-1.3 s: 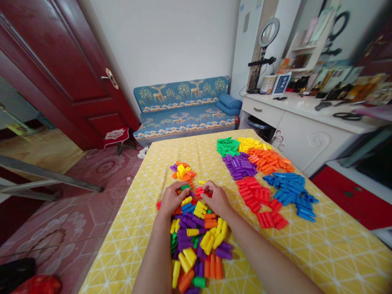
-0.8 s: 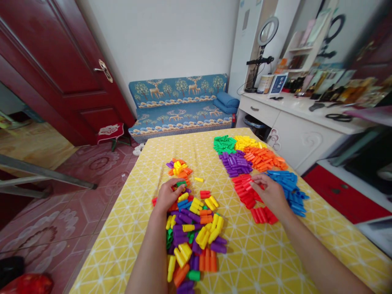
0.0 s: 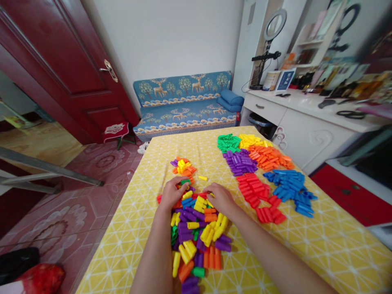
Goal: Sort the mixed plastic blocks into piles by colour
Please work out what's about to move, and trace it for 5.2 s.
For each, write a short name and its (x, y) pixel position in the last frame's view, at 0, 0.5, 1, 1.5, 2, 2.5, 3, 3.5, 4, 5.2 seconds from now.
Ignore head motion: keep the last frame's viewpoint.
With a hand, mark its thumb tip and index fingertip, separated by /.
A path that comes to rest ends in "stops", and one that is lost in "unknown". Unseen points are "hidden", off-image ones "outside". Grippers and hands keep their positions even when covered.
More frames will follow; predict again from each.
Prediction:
red plastic block: (203, 196) (211, 192) (268, 199) hidden hidden hidden hidden hidden hidden hidden
yellow plastic block: hidden hidden (203, 203) (203, 203) (198, 180) (208, 167) (258, 137) hidden hidden hidden
left hand: (188, 183)/(188, 179) (188, 183)/(188, 179) (188, 183)/(189, 179) (188, 183)/(189, 178) (192, 185)/(192, 176) (191, 184)/(191, 176) (191, 184)/(191, 176) (190, 184)/(188, 174) (184, 174)/(186, 170) (130, 175)/(140, 168)
right hand: (209, 195)/(204, 192) (216, 194)/(211, 191) (271, 200)/(267, 196) (219, 207)/(211, 194) (195, 186)/(196, 173) (208, 169)/(206, 164) (257, 138)/(257, 134) (214, 192)/(211, 179) (202, 189)/(199, 182) (205, 184)/(202, 181)

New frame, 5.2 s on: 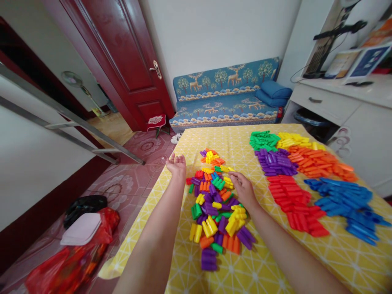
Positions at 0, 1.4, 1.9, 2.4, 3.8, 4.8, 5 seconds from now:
purple plastic block: (209, 260) (209, 260) (209, 260) (227, 183) hidden hidden hidden
heap of mixed-colour blocks: (216, 206) (216, 176) (219, 178) (217, 174) (220, 178) stops
orange plastic block: hidden hidden hidden hidden (231, 176) (318, 167) (334, 166)
left hand: (168, 157)/(176, 153) (208, 163)/(206, 159) (211, 166)/(212, 162) (211, 166)/(213, 161) (230, 176)/(229, 176) (213, 170)/(213, 167) (213, 171)/(212, 167)
right hand: (232, 176)/(229, 174) (227, 168)/(229, 158) (232, 235)/(237, 199) (223, 186)/(231, 168) (233, 180)/(234, 171) unknown

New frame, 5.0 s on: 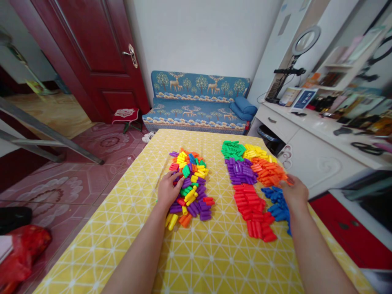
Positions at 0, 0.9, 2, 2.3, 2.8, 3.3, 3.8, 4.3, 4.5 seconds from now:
red plastic block: (209, 201) (216, 197) (219, 192) (263, 200) (257, 209) hidden hidden hidden hidden
left hand: (183, 178)/(183, 174) (182, 178)/(183, 174) (193, 185)/(194, 177) (191, 185)/(192, 179) (190, 185)/(191, 179) (188, 184)/(191, 179) (191, 184)/(192, 180) (193, 185)/(193, 177) (192, 186)/(192, 175)
right hand: (281, 179)/(283, 175) (211, 197)/(212, 191) (221, 197)/(220, 190) (265, 202)/(263, 196) (251, 205)/(246, 200) (204, 194)/(203, 176) (197, 201)/(191, 187) (200, 195)/(200, 189) (200, 196)/(198, 192)

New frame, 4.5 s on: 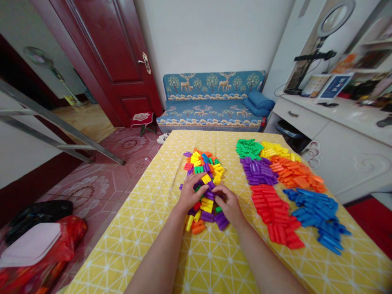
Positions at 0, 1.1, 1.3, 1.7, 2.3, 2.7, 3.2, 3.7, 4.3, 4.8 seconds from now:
purple plastic block: (213, 192) (224, 185) (255, 166) (263, 162) hidden hidden hidden hidden hidden hidden
bunch of purple blocks: hidden (218, 199) (218, 199) (218, 199) (219, 200) (217, 196) (215, 197) (224, 195) (247, 173) (273, 161)
left hand: (207, 186)/(206, 175) (198, 179)/(199, 176) (200, 179)/(201, 177) stops
right hand: (215, 196)/(213, 192) (229, 186)/(228, 181) (252, 168)/(254, 164) (262, 160)/(263, 160) (215, 209)/(212, 190) (216, 203)/(209, 186) (213, 203)/(208, 190) (219, 194)/(219, 192) (246, 175)/(246, 170) (265, 158)/(266, 156)

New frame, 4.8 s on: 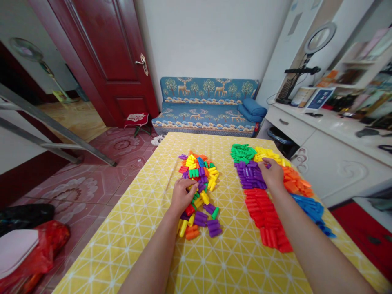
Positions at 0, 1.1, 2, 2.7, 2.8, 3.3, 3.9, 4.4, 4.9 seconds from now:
bunch of purple blocks: (265, 165) (257, 168) hidden hidden hidden hidden hidden hidden hidden
bunch of yellow blocks: (213, 179) (213, 179) (217, 193) (218, 201) (218, 201) (221, 203) stops
purple plastic block: hidden hidden hidden hidden hidden (238, 177) (234, 176) (252, 172) hidden
right hand: (258, 162)/(259, 160) (253, 168)/(257, 162) (214, 193)/(213, 187) (220, 189)/(217, 186) (222, 188)/(219, 185) (230, 183)/(233, 176) (230, 182)/(229, 176) (249, 174)/(255, 171) unknown

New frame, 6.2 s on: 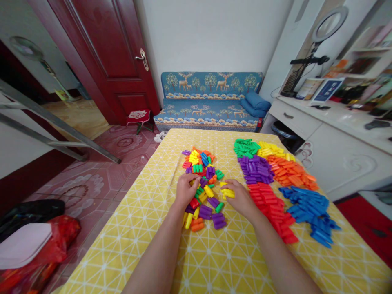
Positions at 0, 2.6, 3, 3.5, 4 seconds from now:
bunch of yellow blocks: (227, 192) (272, 148) hidden hidden hidden
green plastic block: (220, 175) (220, 175) (220, 174) (197, 193) (197, 193)
left hand: (200, 178)/(201, 180) (200, 178)/(201, 180) (200, 178)/(201, 180) (192, 172)/(195, 176) (200, 173)/(206, 170)
right hand: (228, 196)/(221, 190) (273, 147)/(274, 143) (215, 181)/(216, 169) (208, 188)/(205, 186) (213, 185)/(210, 185)

